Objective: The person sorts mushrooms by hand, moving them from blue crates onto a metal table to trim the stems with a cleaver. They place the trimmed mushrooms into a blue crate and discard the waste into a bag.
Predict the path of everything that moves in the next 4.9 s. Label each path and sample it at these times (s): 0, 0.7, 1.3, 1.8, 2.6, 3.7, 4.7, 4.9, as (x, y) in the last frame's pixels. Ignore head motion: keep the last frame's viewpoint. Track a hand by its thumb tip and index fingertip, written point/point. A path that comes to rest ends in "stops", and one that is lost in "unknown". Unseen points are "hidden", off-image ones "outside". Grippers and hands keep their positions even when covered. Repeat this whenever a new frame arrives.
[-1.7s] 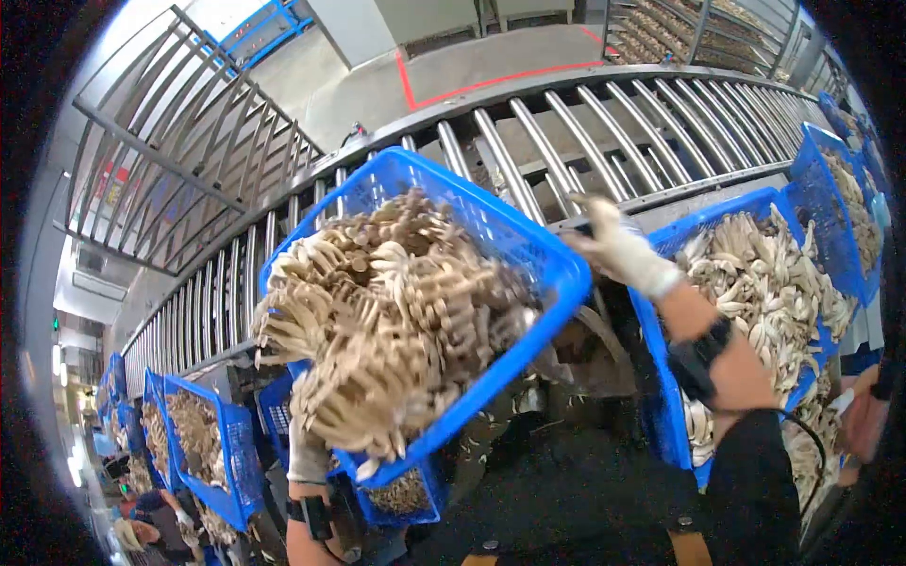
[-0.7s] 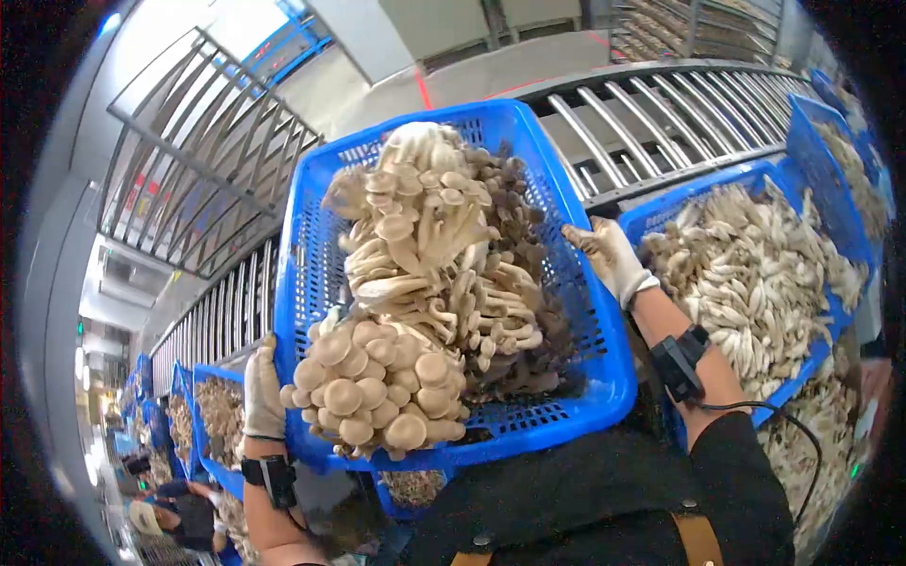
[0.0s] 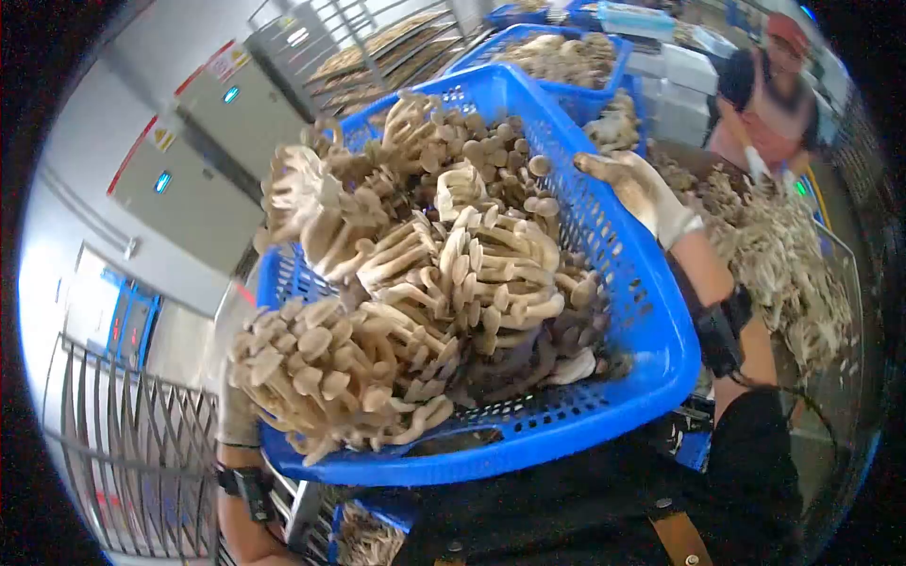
blue crate of mushroom clusters: (460, 283) (497, 247) (505, 196) stops
bunch of loose mushrooms: hidden (702, 322) (702, 322) (702, 322) (744, 315) (741, 311) (739, 315) (743, 300)
left hand: (239, 341)/(261, 325) (374, 325)/(388, 305) (520, 270)/(524, 252) (741, 334)/(742, 307) (755, 314)/(756, 319) (742, 299)/(745, 297) stops
right hand: (606, 159)/(577, 163) (651, 173)/(630, 175) (702, 169)/(688, 162) (732, 381)/(724, 376) (759, 324)/(761, 315) (757, 310)/(756, 287) (768, 300)/(763, 292) (777, 291)/(769, 286)

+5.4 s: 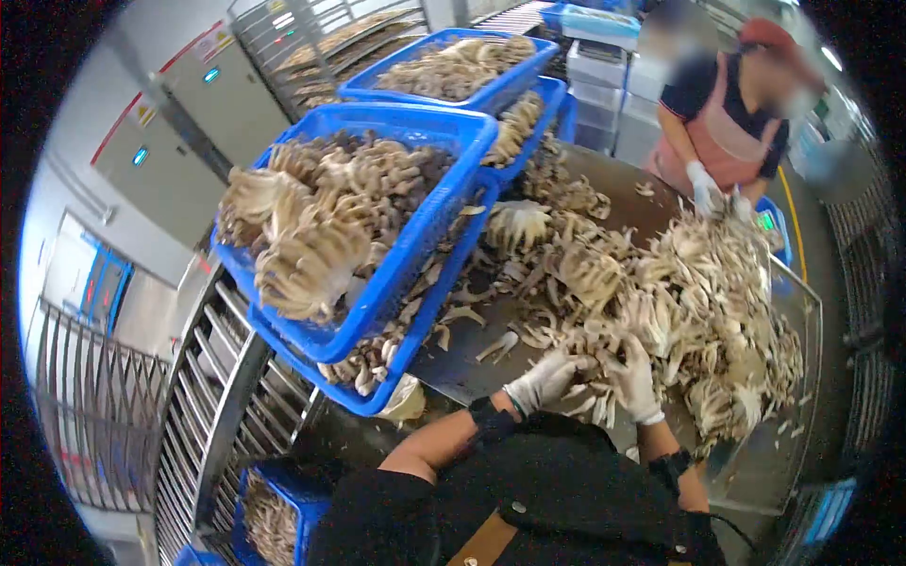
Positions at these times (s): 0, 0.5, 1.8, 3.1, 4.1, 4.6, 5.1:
bunch of loose mushrooms: (592, 354) (588, 355) (589, 386) (661, 397) (655, 381) (664, 377) (694, 366)
left hand: (590, 363)/(603, 347) (588, 371)/(595, 370) (590, 376)/(592, 379) (617, 405)/(617, 403) (623, 384)/(620, 362) (654, 369)/(649, 374) (666, 377)/(669, 385)
right hand: (605, 357)/(611, 340) (623, 360)/(617, 349) (607, 387)/(608, 363) (628, 410)/(633, 392) (671, 371)/(684, 361) (667, 373)/(680, 367) (668, 385)/(663, 378)

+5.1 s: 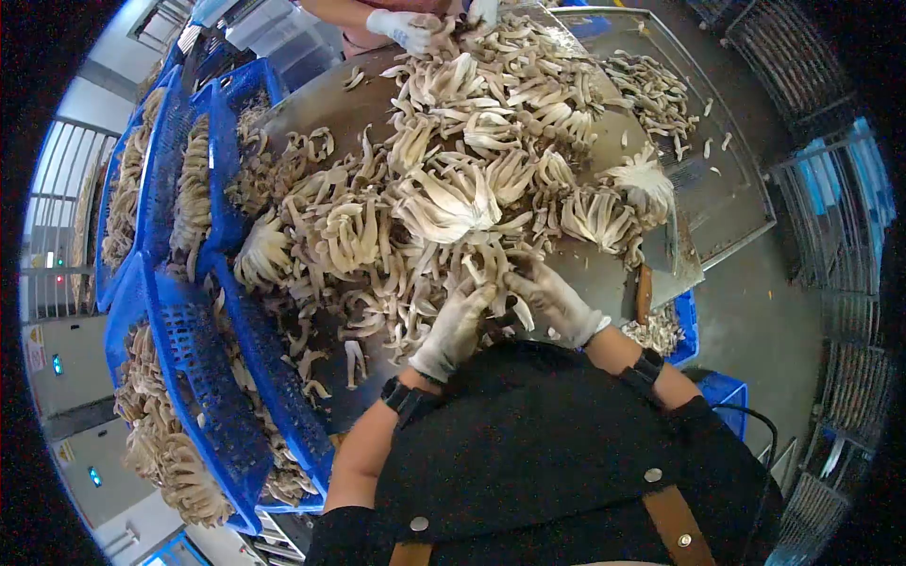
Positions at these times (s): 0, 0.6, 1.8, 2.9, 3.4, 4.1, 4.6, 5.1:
bunch of loose mushrooms: (488, 276) (485, 285) (451, 313) (443, 325) (461, 322) (467, 240) (476, 246) (476, 246)
left hand: (491, 279)/(506, 279) (485, 303)/(487, 286) (432, 349)/(409, 325) (375, 363)/(372, 340) (426, 380)/(386, 349) (436, 263)/(436, 216) (433, 337)/(410, 301) (421, 375)/(399, 351)
right hand: (507, 277)/(501, 265) (503, 267)/(495, 258) (617, 336)/(616, 311) (532, 300)/(530, 283) (531, 339)/(527, 319) (500, 250)/(492, 235) (546, 276)/(551, 263) (582, 296)/(592, 282)

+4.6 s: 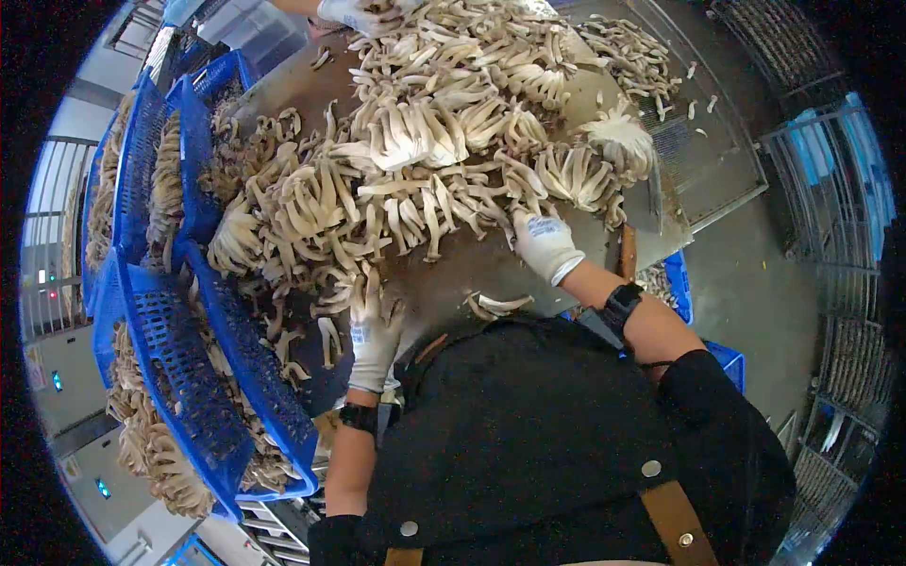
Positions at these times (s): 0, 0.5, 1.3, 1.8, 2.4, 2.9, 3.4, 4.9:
bunch of loose mushrooms: (446, 209) (446, 209) (476, 228) (439, 187) (494, 208) (480, 210) (481, 210) (442, 211)
left hand: (401, 307)/(374, 270) (394, 349)/(368, 324) (470, 265)/(462, 248) (423, 241)/(414, 220) (429, 256)/(415, 220) (404, 261)/(406, 249) (436, 274)/(434, 255) (444, 270)/(428, 237)
right hand: (519, 238)/(524, 224) (559, 257)/(569, 243) (502, 252)/(487, 243) (450, 234)/(442, 222) (580, 202)/(577, 168) (547, 166)/(551, 160) (589, 212)/(589, 205) (459, 239)/(448, 228)

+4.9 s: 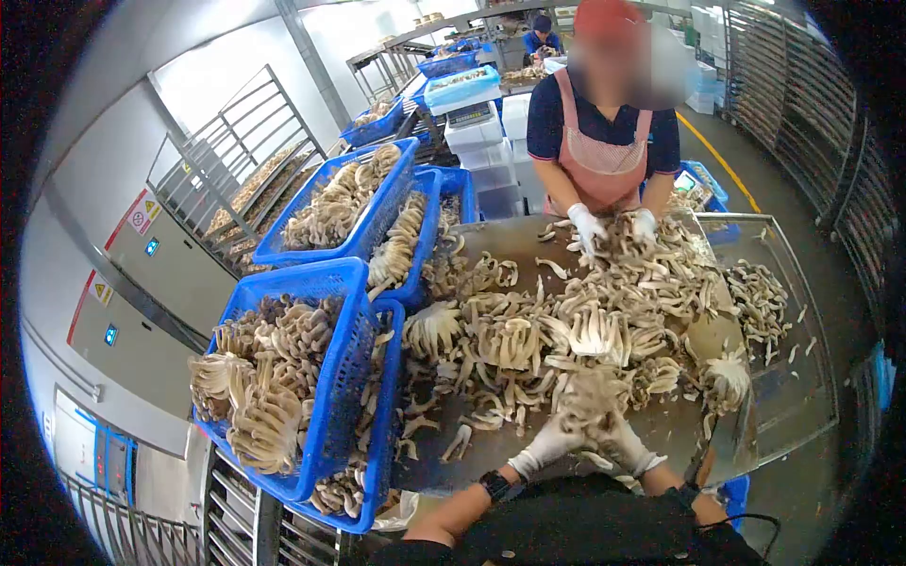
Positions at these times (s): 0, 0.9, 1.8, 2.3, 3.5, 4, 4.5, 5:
bunch of loose mushrooms: (590, 396) (582, 417) (584, 412) (592, 411) (606, 421) (567, 418) (578, 425) (593, 421)
left hand: (587, 432)/(584, 407) (576, 440)/(580, 415) (567, 416)/(577, 392) (576, 423)/(590, 404) (591, 428)/(597, 418) (557, 438)/(561, 428) (568, 440)/(571, 430) (564, 464)/(565, 465)
right hand: (601, 418)/(595, 408) (589, 447)/(582, 427) (597, 415)/(594, 403) (579, 448)/(598, 409) (627, 444)/(631, 430) (586, 442)/(587, 418) (582, 436)/(579, 424) (626, 396)/(626, 386)

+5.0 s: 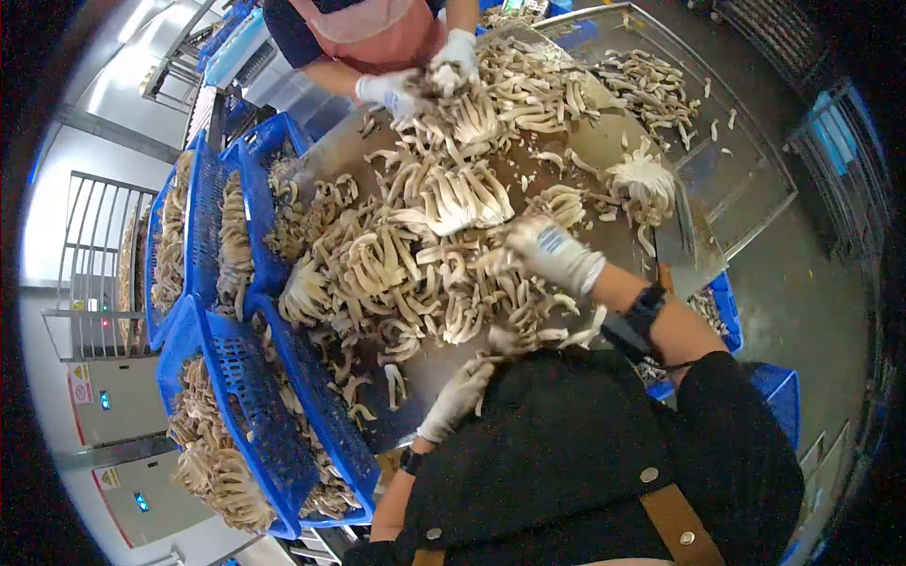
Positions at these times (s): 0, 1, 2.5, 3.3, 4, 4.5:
bunch of loose mushrooms: (495, 304) (487, 314) (468, 300) (447, 297) (444, 320) (457, 309)
left hand: (490, 368)/(496, 364) (491, 343)/(477, 308) (495, 328)/(491, 310) (472, 316)/(461, 303) (442, 322)/(447, 307) (455, 327)/(463, 314)
right hand: (520, 259)/(514, 247) (510, 337)/(498, 312) (483, 324)/(481, 288) (476, 340)/(448, 326) (583, 348)/(582, 330) (499, 331)/(487, 301)

